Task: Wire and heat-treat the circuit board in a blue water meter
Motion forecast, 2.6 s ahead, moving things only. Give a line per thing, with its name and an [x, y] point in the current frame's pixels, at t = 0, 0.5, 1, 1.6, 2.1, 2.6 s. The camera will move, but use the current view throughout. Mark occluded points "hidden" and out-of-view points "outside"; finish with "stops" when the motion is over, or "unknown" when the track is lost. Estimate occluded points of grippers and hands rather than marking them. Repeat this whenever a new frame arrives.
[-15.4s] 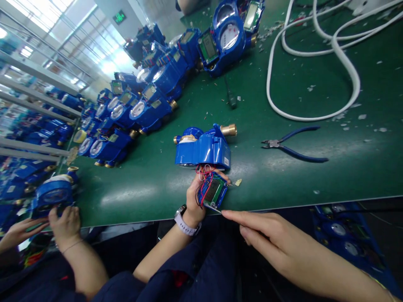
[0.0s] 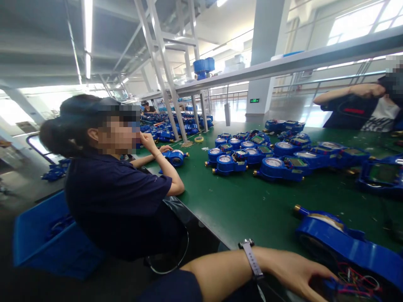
circuit board with LCD in blue holder: [329, 290] [338, 300] outside outside outside outside

